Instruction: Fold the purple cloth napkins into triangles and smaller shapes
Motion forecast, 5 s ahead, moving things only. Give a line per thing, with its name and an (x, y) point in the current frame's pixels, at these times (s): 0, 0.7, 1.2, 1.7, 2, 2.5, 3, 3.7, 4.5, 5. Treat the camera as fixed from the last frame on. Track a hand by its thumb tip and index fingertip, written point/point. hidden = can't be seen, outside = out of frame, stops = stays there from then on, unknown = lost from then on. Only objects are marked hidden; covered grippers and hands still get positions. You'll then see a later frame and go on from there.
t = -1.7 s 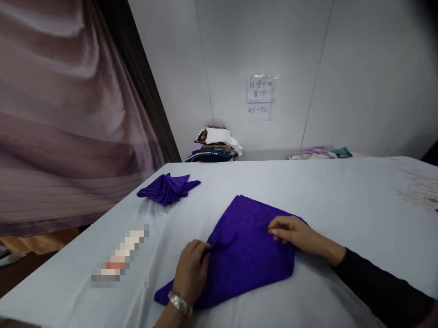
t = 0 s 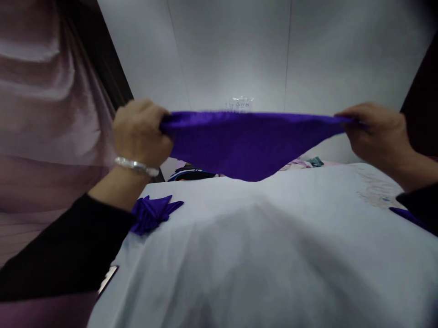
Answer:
purple cloth napkin: (252, 141) (248, 246) (249, 255) stops
left hand: (168, 123)/(166, 116) (192, 303)/(203, 300) (195, 297)/(208, 291) (232, 274)/(226, 251) (232, 276)/(226, 251) (225, 238)/(218, 224) (224, 223)/(220, 215) (197, 205)/(189, 204) (208, 241)/(201, 229) (248, 278)/(241, 251)
right hand: (345, 120)/(332, 115) (328, 271)/(317, 274) (306, 268)/(294, 268) (250, 241)/(245, 224) (276, 202)/(281, 194) (231, 228)/(227, 214) (242, 206)/(243, 196) (271, 191)/(277, 187) (295, 226)/(294, 213) (237, 240)/(236, 221)

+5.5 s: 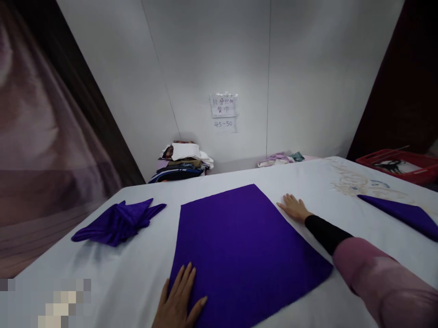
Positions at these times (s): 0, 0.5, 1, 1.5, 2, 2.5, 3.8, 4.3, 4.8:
purple cloth napkin: (238, 253) (238, 253) (238, 253) (238, 253) (238, 253) (238, 253) (247, 244) (245, 256) (244, 259)
left hand: (201, 297)/(197, 268) (193, 319)/(192, 283) outside/(181, 316) outside/(181, 318) (166, 321)/(176, 316) (179, 322)/(182, 320) (191, 293)/(195, 292) outside/(193, 312) (192, 270)/(202, 265)
right hand: (277, 203)/(281, 196) (298, 263)/(289, 240) (283, 293)/(270, 260) (316, 258)/(309, 238) outside/(216, 314) outside/(217, 318) outside/(207, 285) outside (244, 304)/(264, 300)

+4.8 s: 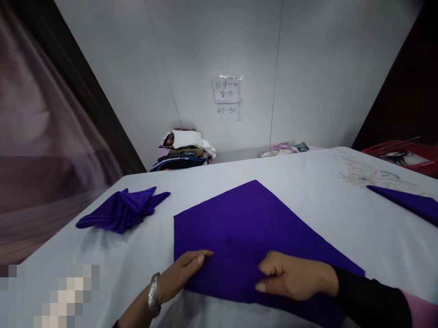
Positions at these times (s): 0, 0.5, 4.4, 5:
purple cloth napkin: (250, 246) (250, 248) (230, 247) (244, 231)
right hand: (261, 294)/(282, 289) (256, 322)/(231, 308) (307, 217)/(303, 220) (260, 228)/(250, 217)

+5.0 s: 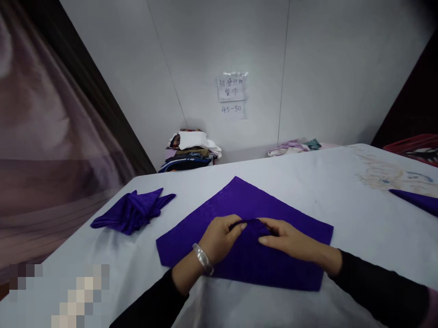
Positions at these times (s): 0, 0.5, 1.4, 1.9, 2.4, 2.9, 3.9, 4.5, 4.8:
purple cloth napkin: (245, 241) (239, 222) (234, 216) (233, 216) (234, 216) (233, 216) (231, 208) stops
left hand: (244, 224)/(246, 232) (206, 216)/(205, 213) (183, 216)/(183, 219) (182, 217)/(183, 219) (183, 217)/(184, 219) (183, 218)/(184, 220) (224, 224)/(221, 211) stops
right hand: (262, 239)/(252, 226) (244, 192)/(244, 193) (238, 180)/(241, 183) (238, 180)/(241, 182) (239, 180)/(242, 181) (239, 179)/(242, 180) (223, 220)/(223, 205) (261, 233)/(261, 212) (285, 231)/(281, 211)

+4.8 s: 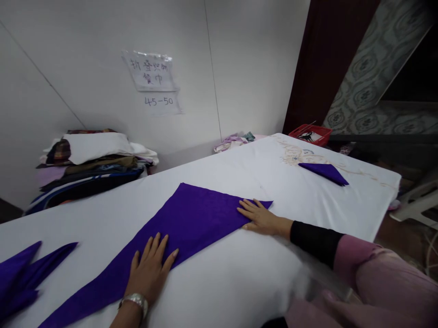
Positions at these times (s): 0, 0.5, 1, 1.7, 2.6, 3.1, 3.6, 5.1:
purple cloth napkin: (181, 228) (181, 228) (182, 228) (182, 233) (182, 233) (180, 236) (186, 235) (187, 237)
right hand: (243, 229)/(237, 209) (272, 197)/(268, 195) (269, 202)/(270, 205) (244, 217)/(238, 205) (200, 195)/(200, 187) (185, 187)/(186, 187) stops

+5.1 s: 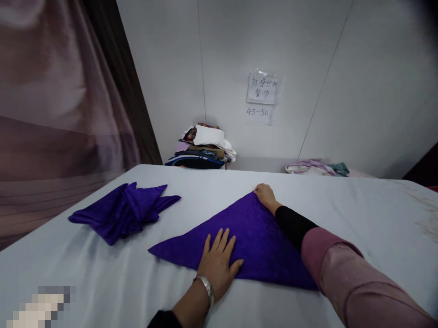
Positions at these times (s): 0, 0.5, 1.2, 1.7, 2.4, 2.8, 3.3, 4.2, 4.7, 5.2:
right hand: (255, 191)/(254, 192) (246, 206)/(246, 195) stops

